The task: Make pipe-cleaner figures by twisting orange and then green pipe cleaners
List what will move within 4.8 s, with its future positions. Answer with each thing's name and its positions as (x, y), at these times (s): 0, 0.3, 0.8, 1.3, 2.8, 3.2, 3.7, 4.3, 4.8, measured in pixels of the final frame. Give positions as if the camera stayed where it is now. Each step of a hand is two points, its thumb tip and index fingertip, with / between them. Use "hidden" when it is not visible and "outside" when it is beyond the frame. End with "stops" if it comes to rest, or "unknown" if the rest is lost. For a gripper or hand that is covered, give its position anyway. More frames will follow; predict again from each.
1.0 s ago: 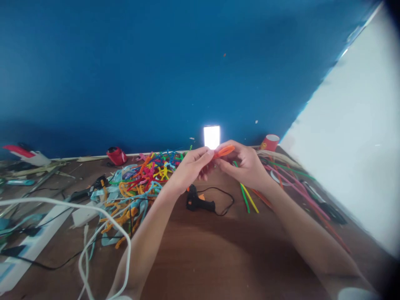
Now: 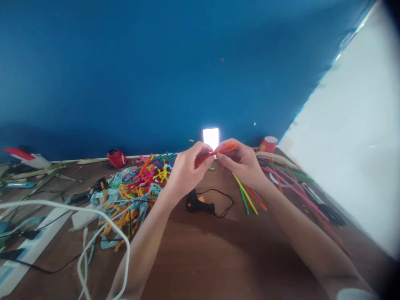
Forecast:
left hand: (215, 157)/(215, 155) (211, 158)/(214, 152) (206, 153)/(209, 157) (217, 160)/(210, 169) (211, 160)/(220, 152) (207, 153)/(213, 154) (215, 156)/(209, 161) (217, 158)/(215, 166) (214, 151)/(214, 150)
right hand: (215, 157)/(217, 153) (215, 154)/(217, 153) (208, 161)/(209, 156) (212, 168)/(211, 161) (217, 160)/(215, 157) (214, 159)/(211, 159) (215, 161)/(217, 157) (220, 163)/(215, 165) (218, 158)/(214, 160)

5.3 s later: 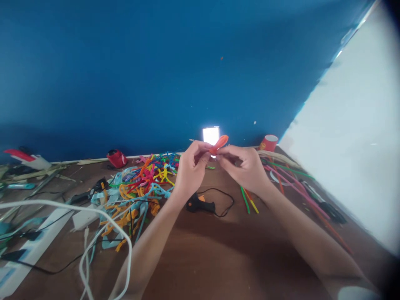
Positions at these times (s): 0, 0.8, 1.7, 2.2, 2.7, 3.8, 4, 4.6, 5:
orange pipe-cleaner figure: (213, 150) (214, 153) (216, 155) (218, 153) (224, 151) (220, 156) (218, 156) (216, 149) (215, 149)
left hand: (211, 153)/(213, 148) (214, 155)/(213, 153) (218, 158)/(217, 162) (219, 154)/(217, 165) (211, 162)/(223, 152) (221, 159)/(220, 165) (221, 161)/(219, 168) (215, 154)/(215, 149) (214, 154)/(216, 155)
right hand: (218, 158)/(214, 159) (215, 159)/(215, 157) (212, 162)/(216, 158) (217, 163)/(216, 157) (223, 157)/(221, 155) (223, 159)/(219, 159) stops

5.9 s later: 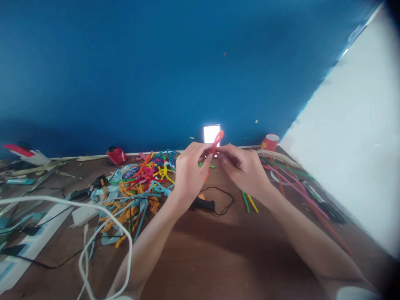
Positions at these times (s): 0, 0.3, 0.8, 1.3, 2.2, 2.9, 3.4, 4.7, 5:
left hand: (212, 154)/(217, 147) (216, 154)/(213, 147) (221, 162)/(215, 152) (218, 155)/(214, 148) (220, 157)/(214, 155) (218, 159)/(211, 157) (212, 157)/(218, 152) (222, 155)/(216, 152) (217, 154)/(215, 154)

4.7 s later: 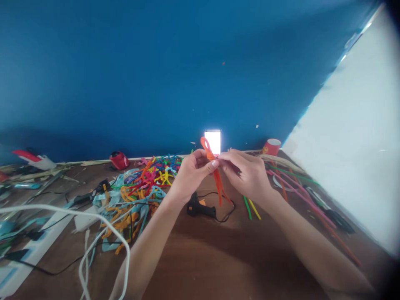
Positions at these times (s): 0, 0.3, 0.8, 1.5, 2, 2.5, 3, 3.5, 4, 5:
orange pipe-cleaner figure: (211, 157) (211, 157) (214, 159) (217, 179) (215, 170) (208, 158) (211, 156) (213, 155) (214, 154) (218, 181)
left hand: (222, 161)/(216, 158) (217, 159)/(215, 159) (219, 163)/(220, 161) (207, 176)/(220, 167) (203, 170)/(213, 160) (201, 161)/(205, 160) (213, 158)/(212, 157) (218, 157)/(214, 158) (217, 158)/(215, 158) (213, 181)/(213, 189)
right hand: (222, 161)/(217, 161) (220, 163)/(214, 161) (217, 163)/(221, 162) (222, 168)/(221, 173) (223, 160)/(216, 155) (217, 167)/(212, 171) (220, 162)/(218, 160) (220, 161)/(216, 163) (219, 161)/(216, 163) (217, 174)/(221, 179)

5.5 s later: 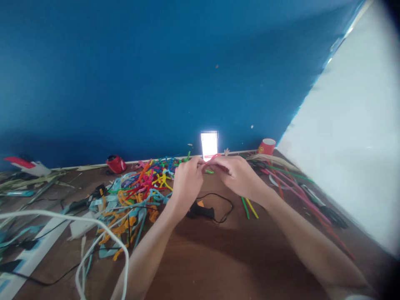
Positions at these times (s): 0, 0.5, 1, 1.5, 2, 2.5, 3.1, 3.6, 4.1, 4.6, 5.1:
left hand: (203, 166)/(207, 167) (208, 157)/(207, 157) (212, 163)/(212, 167) (213, 163)/(215, 162) (211, 161)/(214, 161) (204, 154)/(207, 155) (213, 162)/(204, 163) (216, 166)/(211, 161) (213, 165)/(208, 159) (211, 159)/(206, 159) (211, 159)/(206, 155)
right hand: (215, 168)/(207, 171) (215, 164)/(210, 165) (214, 164)/(217, 167) (216, 163)/(215, 169) (214, 164)/(215, 167) (227, 150)/(223, 154) (217, 168)/(211, 160) (219, 164)/(215, 164) (219, 163)/(212, 161) (221, 163)/(210, 151) (223, 161)/(213, 151)

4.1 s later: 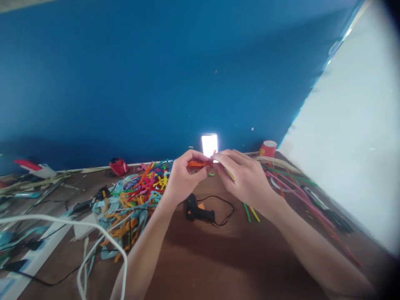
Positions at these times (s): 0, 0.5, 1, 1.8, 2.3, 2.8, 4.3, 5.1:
left hand: (212, 167)/(207, 161) (211, 161)/(206, 161) (210, 161)/(206, 157) (204, 165)/(209, 169) (212, 164)/(214, 159) (209, 167)/(216, 164) (206, 166)/(214, 169) (209, 158)/(207, 164)
right hand: (218, 165)/(211, 163) (221, 165)/(209, 153) (222, 163)/(212, 154) (218, 164)/(212, 165) (216, 165)/(213, 161) (217, 163)/(216, 156) (218, 163)/(214, 167) (217, 166)/(210, 162)

